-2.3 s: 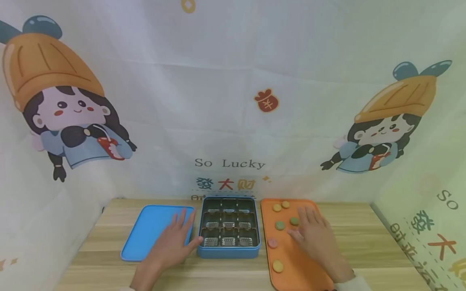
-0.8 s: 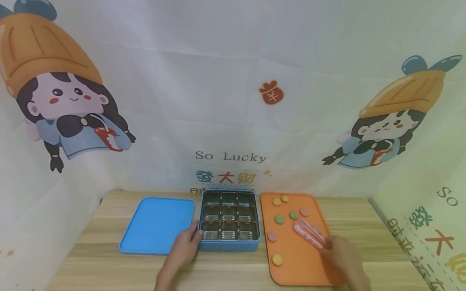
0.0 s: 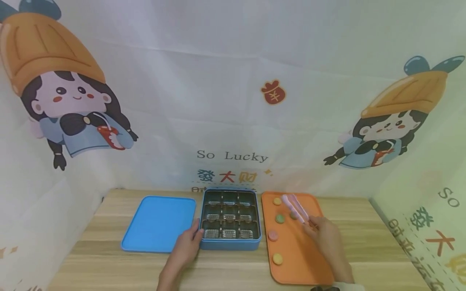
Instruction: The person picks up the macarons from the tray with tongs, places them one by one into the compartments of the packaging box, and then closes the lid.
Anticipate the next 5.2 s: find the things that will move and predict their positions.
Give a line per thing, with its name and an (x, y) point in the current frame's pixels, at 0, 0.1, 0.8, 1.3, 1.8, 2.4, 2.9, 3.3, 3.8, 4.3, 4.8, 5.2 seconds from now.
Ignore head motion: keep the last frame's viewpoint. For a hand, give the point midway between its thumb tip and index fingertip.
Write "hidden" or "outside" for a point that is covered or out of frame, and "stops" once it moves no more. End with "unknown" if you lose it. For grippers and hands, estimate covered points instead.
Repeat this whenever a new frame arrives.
pink tongs: (298, 210) (291, 208) (261, 208) (257, 208) (257, 208) (257, 207) (269, 204) (282, 205) (284, 209) stops
pink macaron: (288, 198) (281, 196) (252, 197) (248, 199) (248, 199) (248, 200) (244, 204) stops
right hand: (294, 218) (288, 217) (261, 215) (257, 215) (256, 214) (257, 213) (266, 209) (277, 212) (279, 215) stops

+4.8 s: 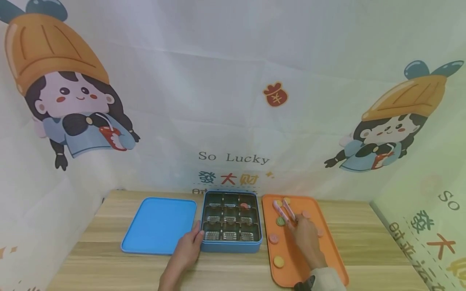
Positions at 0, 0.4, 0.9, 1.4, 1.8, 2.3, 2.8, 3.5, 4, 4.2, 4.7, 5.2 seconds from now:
pink tongs: (285, 213) (285, 212) (282, 209) (268, 204) (257, 205) (250, 207) (246, 208) (243, 209) (246, 209) (251, 205) (271, 204) (290, 209)
yellow macaron: (279, 204) (279, 203) (276, 199) (260, 192) (250, 194) (243, 197) (238, 199) (235, 199) (229, 204) stops
right hand: (281, 218) (281, 218) (279, 217) (265, 210) (257, 211) (251, 212) (246, 214) (243, 214) (245, 213) (251, 210) (267, 209) (284, 215)

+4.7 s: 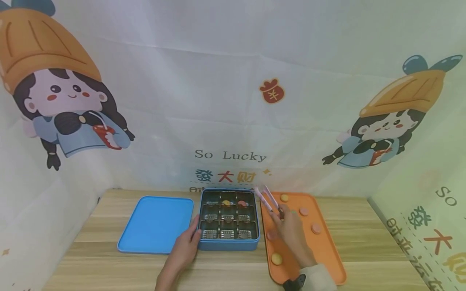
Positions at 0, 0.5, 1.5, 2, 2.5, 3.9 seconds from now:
pink tongs: (269, 201) (288, 207) (288, 206) (287, 206) (281, 203) (247, 203)
yellow macaron: (284, 197) (284, 197) (283, 197) (282, 196) (275, 192) (239, 194)
right hand: (265, 206) (281, 213) (282, 213) (282, 214) (276, 211) (248, 211)

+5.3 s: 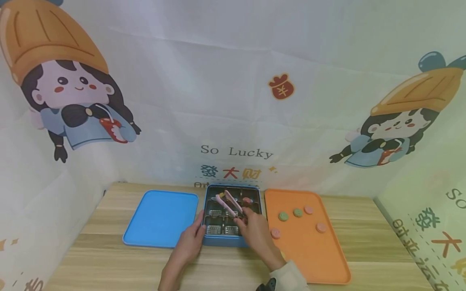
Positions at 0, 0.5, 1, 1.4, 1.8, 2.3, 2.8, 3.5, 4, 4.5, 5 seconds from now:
pink tongs: (231, 205) (238, 201) (262, 204) (280, 208) (291, 218) (294, 223) (291, 218) (282, 201) (263, 200) (244, 207) (231, 213)
green macaron: (283, 216) (283, 216) (283, 216) (283, 216) (283, 216) (284, 214) (282, 209) (273, 188) (254, 187) (233, 197) (220, 204)
right hand: (232, 210) (239, 207) (261, 210) (276, 215) (288, 220) (290, 224) (290, 222) (278, 210) (262, 207) (245, 213) (233, 217)

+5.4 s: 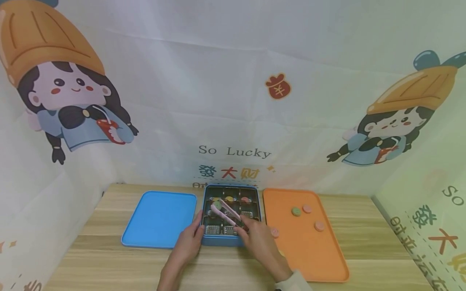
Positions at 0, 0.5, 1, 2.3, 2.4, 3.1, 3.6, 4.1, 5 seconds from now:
pink tongs: (227, 213) (227, 213) (227, 213) (241, 212) (245, 211) (282, 224) (292, 236) (292, 237) (286, 218)
pink macaron: (275, 233) (275, 233) (275, 233) (275, 233) (275, 233) (275, 233) (275, 233) (277, 229) (272, 207)
right hand: (230, 219) (230, 219) (230, 220) (243, 216) (248, 216) (281, 226) (292, 237) (292, 236) (284, 221)

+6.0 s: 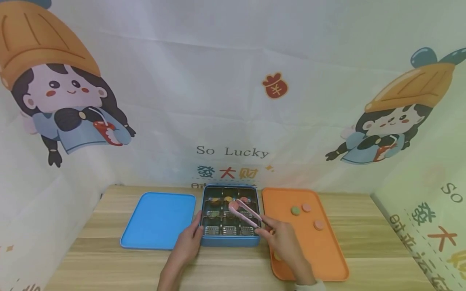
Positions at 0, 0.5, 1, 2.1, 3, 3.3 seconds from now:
pink tongs: (248, 213) (244, 213) (242, 214) (241, 215) (250, 212) (259, 207)
right hand: (251, 217) (246, 217) (244, 218) (242, 219) (251, 215) (260, 213)

